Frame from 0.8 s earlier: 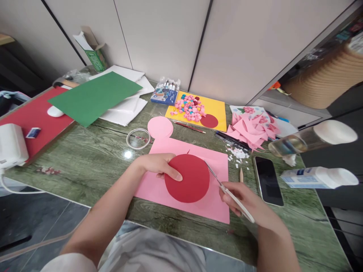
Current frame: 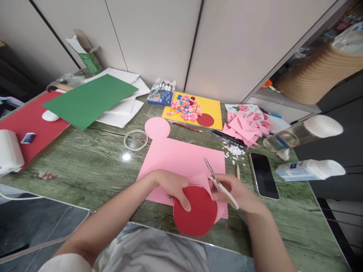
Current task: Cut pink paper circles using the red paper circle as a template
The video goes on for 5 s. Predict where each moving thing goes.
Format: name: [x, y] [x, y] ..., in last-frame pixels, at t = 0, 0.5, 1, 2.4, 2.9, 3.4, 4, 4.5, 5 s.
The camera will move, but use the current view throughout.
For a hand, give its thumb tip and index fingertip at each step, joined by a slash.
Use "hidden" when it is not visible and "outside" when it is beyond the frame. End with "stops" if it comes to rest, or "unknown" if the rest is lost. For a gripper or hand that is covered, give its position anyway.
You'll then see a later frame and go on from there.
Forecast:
red paper circle template: [195, 211] [194, 205] [201, 166] [184, 139] [188, 145] [190, 148] stops
white-handled scissors: [218, 183] [214, 180] [232, 162] [217, 177] stops
pink paper circle: [219, 207] [218, 207] [210, 184] [206, 142] [204, 157] [213, 150] [213, 147] stops
left hand: [189, 215]/[180, 203] [190, 207]/[177, 199] [200, 162]/[194, 168] [185, 142]/[184, 147] [189, 148]/[187, 154] [192, 154]/[189, 160] [191, 152]/[188, 158] [191, 151]/[187, 158] [191, 152]/[188, 155]
right hand: [211, 198]/[211, 194] [207, 195]/[209, 191] [216, 169]/[221, 170] [214, 178]/[206, 185] [213, 178]/[206, 187] [211, 177]/[207, 186] [210, 177]/[209, 188] stops

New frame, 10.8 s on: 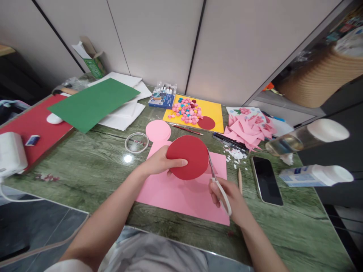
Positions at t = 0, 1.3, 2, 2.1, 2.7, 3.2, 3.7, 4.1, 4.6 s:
red paper circle template: [188, 157] [187, 156] [165, 130] [165, 130] [165, 130] [163, 130] [163, 129] [164, 129] [186, 145]
white-handled scissors: [217, 181] [216, 180] [196, 183] [195, 182] [214, 171] [259, 160] [244, 164] [240, 166] [232, 182]
curved pink paper offcut: hidden hidden [184, 152] [183, 151] [197, 149] [249, 144] [235, 150] [227, 148] [208, 166]
thin red paper strip: hidden hidden [197, 146] [197, 146] [204, 135] hidden hidden hidden hidden
left hand: [187, 163]/[186, 160] [186, 162]/[186, 159] [167, 132]/[164, 136] [167, 133]/[165, 137] [166, 132]/[163, 136] [165, 131]/[163, 136] [166, 131]/[163, 135] [165, 131]/[162, 135] [185, 146]/[190, 144]
right hand: [209, 183]/[213, 196] [208, 183]/[215, 197] [200, 181]/[191, 203] [198, 181]/[189, 202] [220, 166]/[208, 180] [258, 159]/[244, 165] [240, 164]/[235, 172] [239, 165]/[231, 173] [234, 184]/[223, 193]

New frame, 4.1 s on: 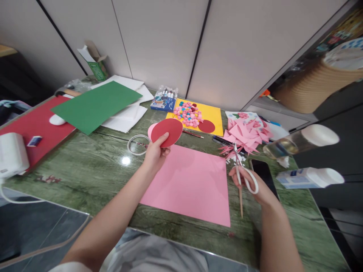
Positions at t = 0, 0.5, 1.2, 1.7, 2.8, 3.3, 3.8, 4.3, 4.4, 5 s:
red paper circle template: [167, 132] [189, 148] [198, 157] [191, 147] [187, 142] [186, 141] [192, 148] [188, 144] [187, 144] [179, 140]
white-handled scissors: [240, 168] [234, 183] [232, 187] [232, 186] [230, 186] [230, 184] [227, 167] [271, 161] [281, 159] [236, 160]
curved pink paper offcut: [227, 151] [211, 168] [209, 179] [201, 170] [201, 170] [201, 170] [206, 173] [241, 153] [245, 153] [240, 154]
left hand: [169, 134]/[166, 137] [188, 148]/[192, 146] [197, 158]/[201, 159] [191, 150]/[191, 146] [188, 147]/[187, 143] [186, 146]/[186, 141] [192, 151]/[192, 148] [188, 147]/[188, 142] [187, 147]/[187, 141] [181, 142]/[179, 138]
right hand: [239, 168]/[231, 175] [235, 185]/[224, 194] [237, 193]/[221, 201] [235, 190]/[220, 200] [231, 190]/[223, 201] [230, 185]/[224, 199] [211, 178]/[215, 173] [245, 163]/[250, 162] [257, 161]/[264, 156] [234, 166]/[238, 161]

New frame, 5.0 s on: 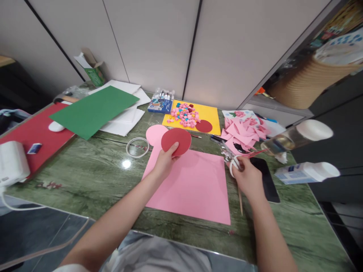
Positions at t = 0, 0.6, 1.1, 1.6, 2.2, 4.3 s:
red paper circle template: [176, 141] [177, 141] [177, 142] [191, 151] [200, 152] [209, 122]
white-handled scissors: [233, 159] [267, 153] [214, 160] [213, 156] stops
pink paper circle: hidden hidden hidden hidden [184, 150] [157, 137]
thin red paper strip: [251, 154] [260, 150] stops
left hand: [178, 143]/[177, 139] [177, 143]/[177, 139] [178, 144]/[177, 140] [191, 156]/[191, 153] [194, 158]/[193, 158] [147, 137]/[148, 135]
right hand: [232, 164]/[235, 159] [253, 159]/[252, 157] [218, 165]/[218, 159] [210, 150]/[206, 151] [209, 157]/[209, 159] unknown

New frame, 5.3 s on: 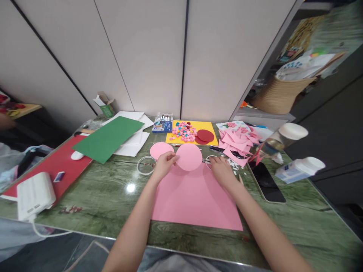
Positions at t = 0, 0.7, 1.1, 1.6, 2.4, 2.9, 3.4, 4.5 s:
white-handled scissors: [210, 160] [220, 165] [227, 165] [228, 163] [213, 173] stops
pink paper circle: [189, 157] [197, 167] [201, 175] [199, 160] [190, 152] [190, 152] [191, 154] [192, 155]
left hand: [179, 156]/[178, 159] [186, 160]/[187, 163] [193, 164]/[194, 166] [196, 167]/[193, 163] [188, 160]/[186, 156] stops
right hand: [211, 164]/[210, 161] [216, 169]/[214, 168] [216, 172]/[219, 171] [220, 167]/[220, 171] [209, 176]/[210, 182] stops

